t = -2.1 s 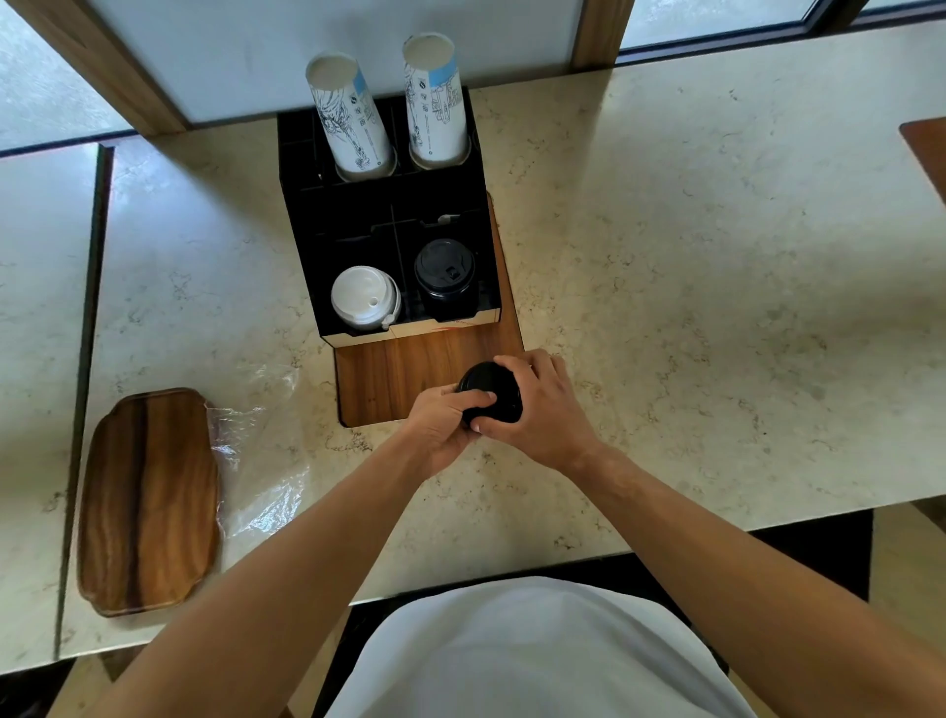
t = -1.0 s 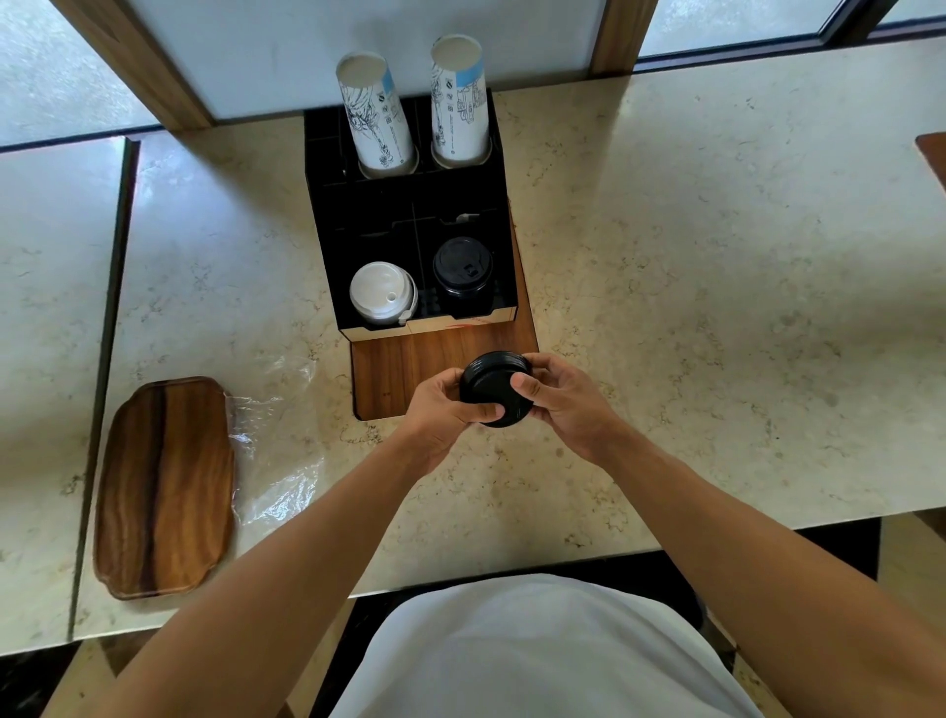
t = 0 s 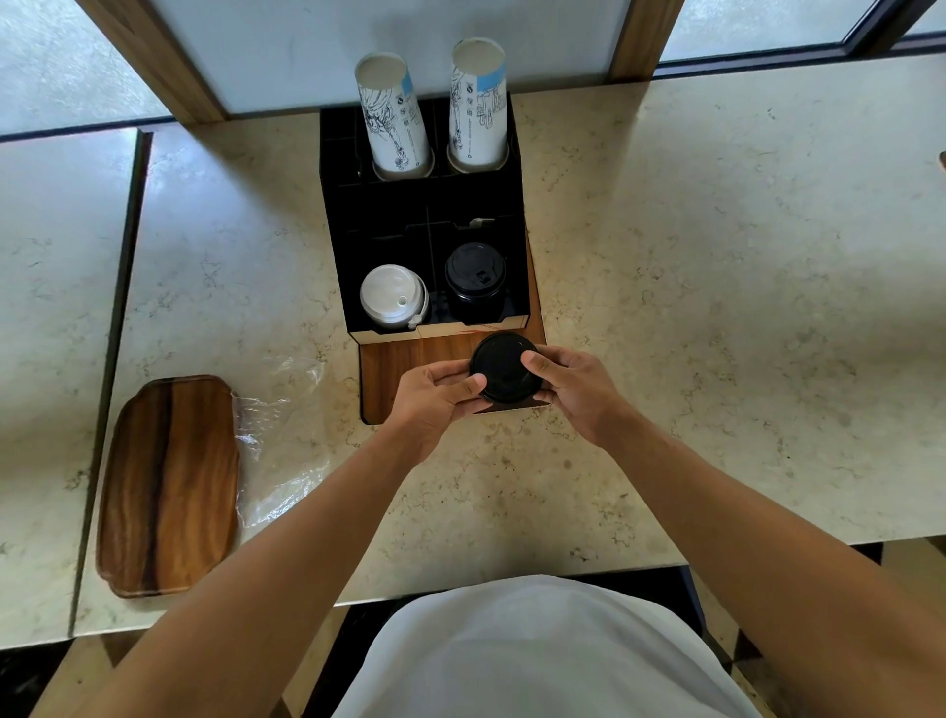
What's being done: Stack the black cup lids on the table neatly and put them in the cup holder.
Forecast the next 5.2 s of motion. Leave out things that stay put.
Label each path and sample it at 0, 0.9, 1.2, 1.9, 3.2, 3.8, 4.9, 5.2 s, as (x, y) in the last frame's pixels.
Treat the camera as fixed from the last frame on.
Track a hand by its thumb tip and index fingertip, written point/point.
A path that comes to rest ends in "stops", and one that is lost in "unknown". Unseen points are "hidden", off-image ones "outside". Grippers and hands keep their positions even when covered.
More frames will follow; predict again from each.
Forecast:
stack of black cup lids: (506, 367) (502, 363) (499, 361) (486, 288) (473, 261) stops
left hand: (482, 383)/(479, 368) (476, 375)/(479, 365) (471, 366)/(476, 363) (453, 292)/(450, 292) (455, 272)/(449, 280) (457, 267)/(453, 284) (365, 378)/(371, 386) (281, 447)/(286, 447)
right hand: (525, 353)/(520, 350) (529, 353)/(523, 348) (526, 348)/(522, 344) (514, 266)/(517, 266) (508, 257)/(503, 237) (505, 269)/(498, 241) (456, 370)/(450, 349) (381, 437)/(379, 416)

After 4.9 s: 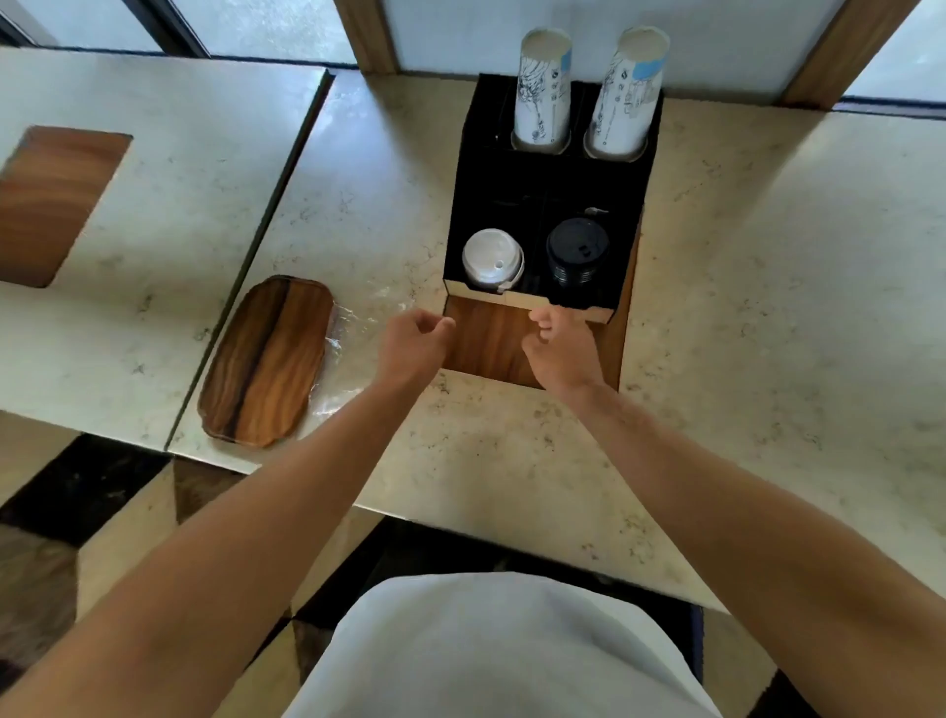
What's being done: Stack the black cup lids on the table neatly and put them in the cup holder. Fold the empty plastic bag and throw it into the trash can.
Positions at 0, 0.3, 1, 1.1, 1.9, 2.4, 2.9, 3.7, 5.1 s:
clear plastic bag: (352, 360) (352, 360) (401, 407) (406, 407) (478, 408) (510, 396) (529, 421) (511, 406) (521, 393)
left hand: (444, 317)/(447, 327) (358, 355)/(362, 357) (321, 373)/(315, 372) (327, 370)/(330, 368) (403, 394)/(404, 395) (444, 392)/(453, 395) (464, 406)/(491, 398) (478, 422)/(486, 410) (459, 402)/(483, 388)
right hand: (527, 337)/(527, 317) (441, 376)/(445, 359) (382, 382)/(382, 386) (387, 382)/(382, 390) (460, 380)/(457, 379) (529, 401)/(523, 397) (566, 412)/(554, 407) (519, 399)/(527, 384) (533, 416)/(515, 391)

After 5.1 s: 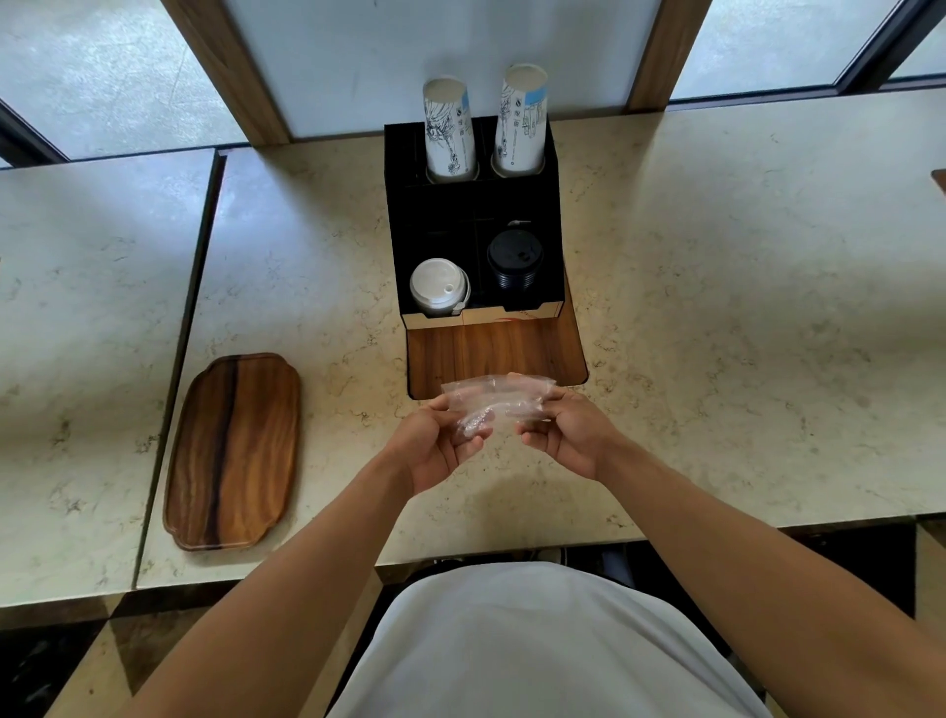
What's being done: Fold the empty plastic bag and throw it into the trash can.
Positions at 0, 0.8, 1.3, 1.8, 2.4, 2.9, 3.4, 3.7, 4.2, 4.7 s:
clear plastic bag: (498, 404) (500, 424) (493, 436) (498, 430) (497, 415) (506, 425) (527, 428) (548, 430) (659, 488) (742, 622)
left hand: (458, 421)/(475, 401) (488, 440)/(479, 403) (487, 448)/(491, 432) (490, 433)/(495, 429) (475, 432)/(490, 404) (479, 411)/(498, 415) (518, 436)/(507, 415) (544, 446)/(535, 417) (642, 476)/(635, 476) (739, 604)/(734, 596)
right hand: (529, 412)/(509, 392) (519, 428)/(515, 404) (522, 438)/(508, 407) (497, 431)/(497, 427) (513, 423)/(499, 408) (530, 390)/(509, 412) (525, 429)/(530, 396) (563, 420)/(563, 405) (674, 488)/(681, 479) (765, 631)/(776, 628)

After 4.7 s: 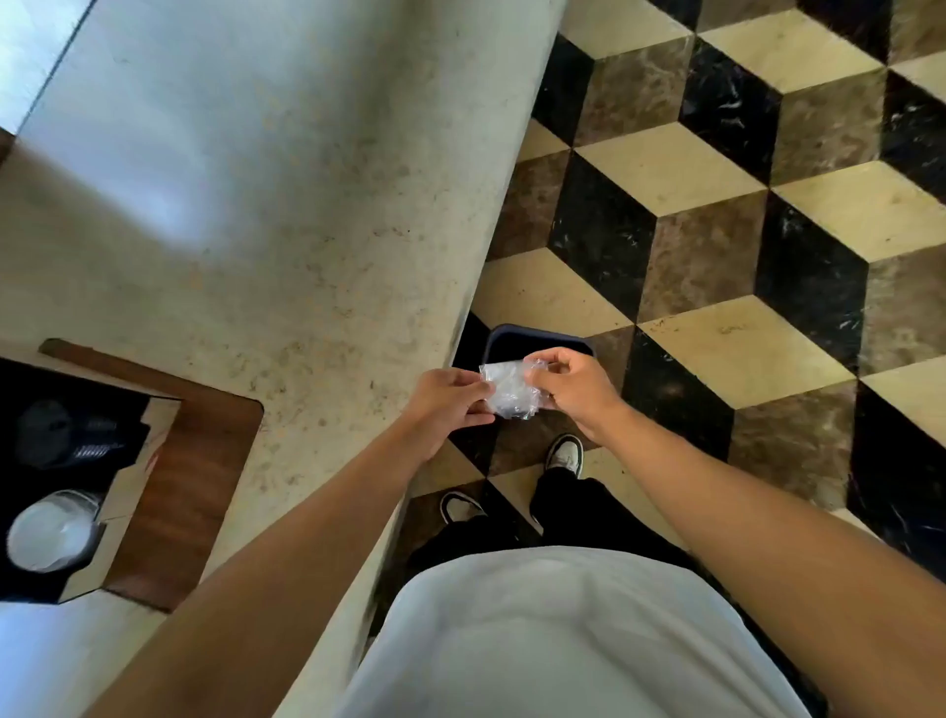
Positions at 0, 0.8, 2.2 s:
clear plastic bag: (513, 388) (573, 354) (539, 367)
left hand: (496, 385)/(491, 384) (554, 351)/(556, 344) (521, 357)/(513, 365)
right hand: (527, 372)/(528, 361) (593, 356)/(593, 352) (557, 364)/(554, 373)

